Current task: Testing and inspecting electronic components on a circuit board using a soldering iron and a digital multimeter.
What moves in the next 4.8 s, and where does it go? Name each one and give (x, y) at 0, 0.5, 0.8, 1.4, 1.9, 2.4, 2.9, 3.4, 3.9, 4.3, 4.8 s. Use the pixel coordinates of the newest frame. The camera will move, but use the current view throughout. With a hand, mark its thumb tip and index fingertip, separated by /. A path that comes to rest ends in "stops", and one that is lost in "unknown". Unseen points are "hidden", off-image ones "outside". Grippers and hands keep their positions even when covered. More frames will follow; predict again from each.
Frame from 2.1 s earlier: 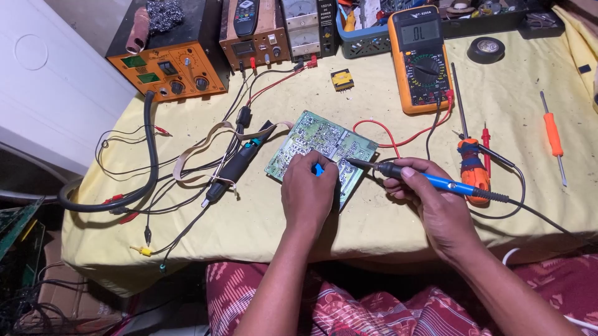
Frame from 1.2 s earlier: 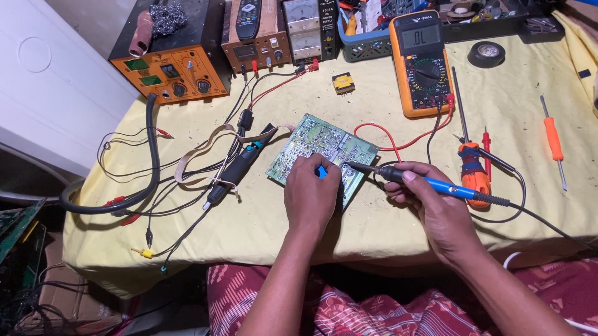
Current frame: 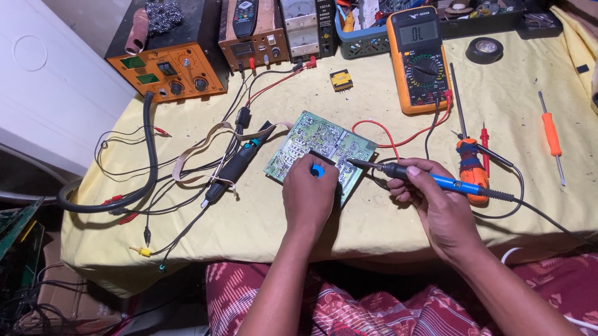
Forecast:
blue solder wire spool: (318, 171) (320, 169) (321, 169) (323, 169) (323, 169) (308, 167) (302, 177) (315, 174) (317, 172) (321, 172) (311, 170)

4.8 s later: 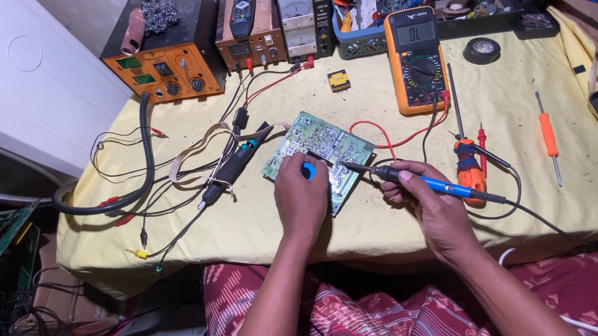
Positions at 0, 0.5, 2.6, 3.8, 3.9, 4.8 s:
blue soldering iron: (419, 181) (423, 180) hidden outside stops
blue solder wire spool: (307, 170) (275, 194) (284, 208) hidden hidden (282, 247)
left hand: (317, 168)/(321, 170) (286, 183)/(289, 188) (295, 190)/(295, 200) unknown

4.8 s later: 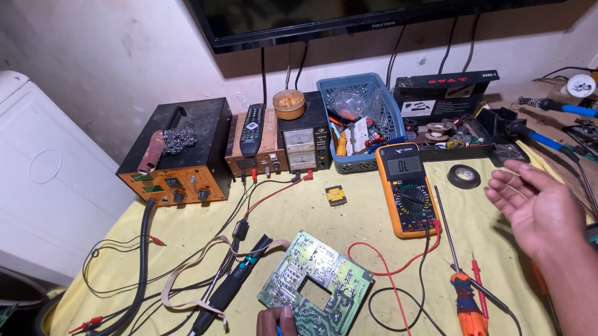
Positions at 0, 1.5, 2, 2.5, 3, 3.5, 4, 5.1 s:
circuit board with ribbon cable: (316, 287) (306, 227) (307, 222) (305, 220) (282, 179) (273, 190) (288, 199) (311, 209)
blue solder wire spool: (278, 329) (395, 227) (390, 233) (392, 239) (392, 238) (387, 240) (394, 239) (394, 239)
left hand: (285, 310)/(287, 321) (338, 267)/(299, 230) (344, 255)/(310, 217) (340, 242)/(311, 208) (285, 180)/(276, 168) (270, 195)/(265, 182) (282, 214)/(271, 189) (268, 213)/(279, 213)
right hand: (530, 171)/(513, 162) (406, 225)/(397, 236) (398, 230)/(394, 242) (406, 233)/(397, 246) (402, 237)/(403, 242) (390, 232)/(388, 232) (321, 216)/(306, 217) (337, 227)/(327, 218)

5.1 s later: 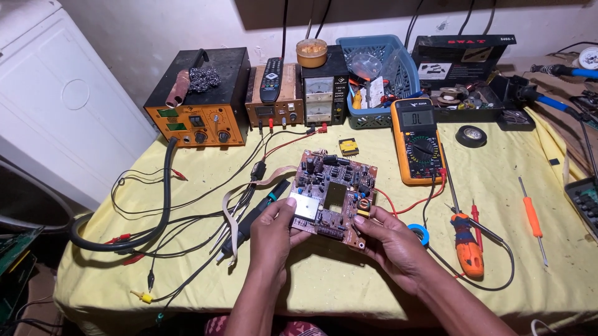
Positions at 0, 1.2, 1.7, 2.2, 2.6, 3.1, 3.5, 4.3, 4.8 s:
circuit board with ribbon cable: (334, 200) (331, 211) (331, 212) stops
left hand: (289, 203)/(299, 203) (303, 224)/(300, 215) (292, 233)/(295, 215) (307, 240)/(294, 218) (299, 235)/(295, 218) (288, 237)/(291, 221) (296, 241)/(286, 223) (288, 246)/(286, 224) (289, 246)/(285, 225)
right hand: (359, 220)/(348, 210) (357, 229)/(349, 219) (357, 231)/(349, 222) (360, 233)/(352, 227) stops

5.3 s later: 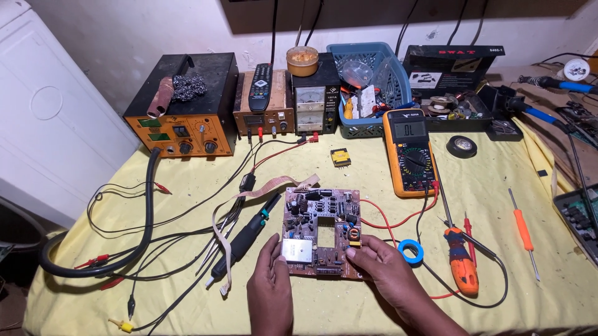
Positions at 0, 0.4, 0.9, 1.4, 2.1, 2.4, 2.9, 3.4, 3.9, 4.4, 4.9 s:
left hand: (279, 265)/(277, 240) (280, 262)/(280, 240) (280, 263)/(280, 240) (279, 263)/(276, 240) (285, 261)/(275, 241) (292, 261)/(275, 241) (296, 263)/(274, 242) (306, 266)/(278, 239) (306, 268)/(282, 240) (289, 264)/(281, 239) (278, 264)/(282, 240)

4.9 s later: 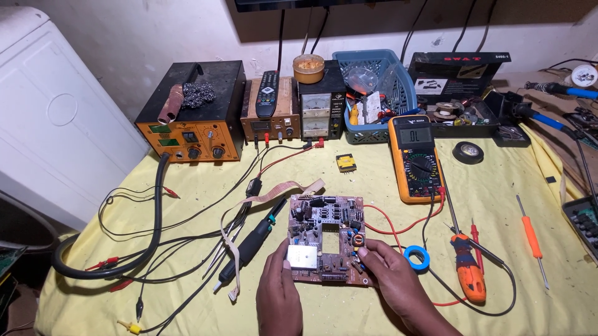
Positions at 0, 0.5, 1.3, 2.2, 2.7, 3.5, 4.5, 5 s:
left hand: (283, 268)/(286, 243) (306, 267)/(286, 245) (283, 268)/(288, 245) (303, 266)/(280, 245) (309, 269)/(284, 243) (281, 269)/(289, 244) (284, 266)/(289, 246) (305, 268)/(286, 244)

